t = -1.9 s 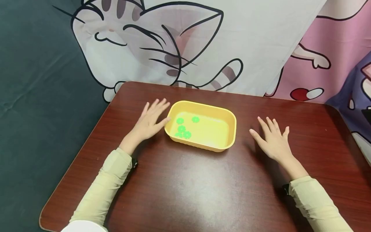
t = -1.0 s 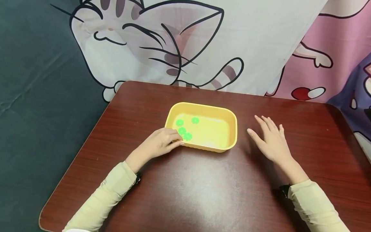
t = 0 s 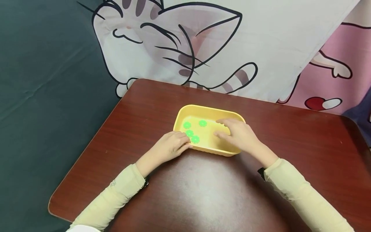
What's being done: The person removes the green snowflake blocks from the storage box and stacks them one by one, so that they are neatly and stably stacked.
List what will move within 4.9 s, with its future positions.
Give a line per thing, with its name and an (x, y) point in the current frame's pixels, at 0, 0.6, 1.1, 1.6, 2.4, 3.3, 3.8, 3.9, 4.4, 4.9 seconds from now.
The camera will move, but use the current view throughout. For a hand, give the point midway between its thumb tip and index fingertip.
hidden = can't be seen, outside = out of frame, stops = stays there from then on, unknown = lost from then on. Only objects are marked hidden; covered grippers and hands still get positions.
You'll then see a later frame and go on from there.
green snowflake block: (195, 139) (195, 139) (195, 139) (194, 138) (194, 138) (195, 138) (197, 140) (198, 140) (199, 139) (225, 128)
right hand: (215, 128) (196, 139) (195, 139) (193, 139) (194, 140) (194, 140) (193, 143) (194, 143) (197, 140) (223, 130)

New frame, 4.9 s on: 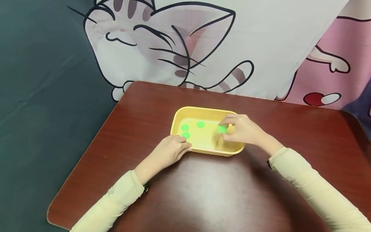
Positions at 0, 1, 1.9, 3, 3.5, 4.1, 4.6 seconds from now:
green snowflake block: (222, 130) (255, 141) stops
right hand: (221, 131) (254, 143) (251, 144) (253, 130) (221, 125) (206, 128) (199, 128)

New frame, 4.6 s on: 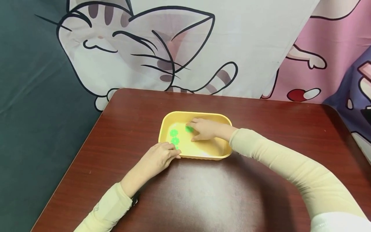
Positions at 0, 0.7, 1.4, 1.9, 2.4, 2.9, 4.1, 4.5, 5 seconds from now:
green snowflake block: (190, 129) (190, 132) (190, 130) (196, 128) (214, 118) (241, 125) (243, 142) stops
right hand: (188, 132) (190, 132) (189, 131) (195, 130) (213, 120) (241, 128) (243, 144) stops

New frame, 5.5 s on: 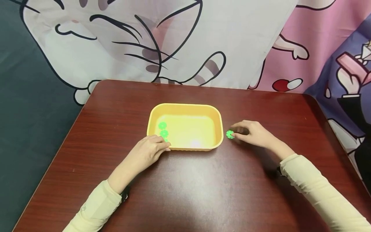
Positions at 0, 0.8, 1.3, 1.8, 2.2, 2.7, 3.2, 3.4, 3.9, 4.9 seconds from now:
green snowflake block: (162, 126) (162, 126) (162, 126) (162, 126) (162, 126) (162, 126) (162, 126) (162, 126) (165, 119) (234, 126)
right hand: (232, 132) (190, 118) (163, 123) (159, 126) (159, 128) (159, 128) (159, 127) (159, 127) (163, 120) (232, 127)

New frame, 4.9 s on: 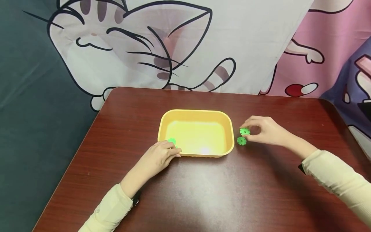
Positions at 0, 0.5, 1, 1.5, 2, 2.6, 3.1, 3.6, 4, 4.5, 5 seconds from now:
green snowflake block: (245, 132) (243, 140) (242, 140) stops
right hand: (242, 133) (243, 141) (241, 142) (240, 142) (240, 137) (210, 116) (173, 120) (168, 140) (168, 143) (171, 141) (170, 141)

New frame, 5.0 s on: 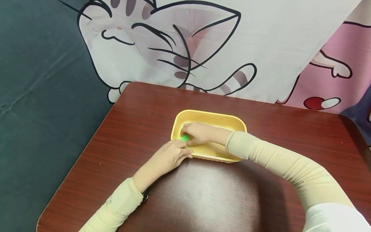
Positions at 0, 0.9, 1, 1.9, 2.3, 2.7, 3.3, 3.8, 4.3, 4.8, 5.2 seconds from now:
green snowflake block: (185, 139) (206, 131) (214, 131) (259, 138) (258, 146) (257, 148) stops
right hand: (183, 140) (206, 133) (214, 133) (257, 141) (258, 148) (256, 149) (256, 148) (257, 141) (245, 121) (214, 116) (191, 127)

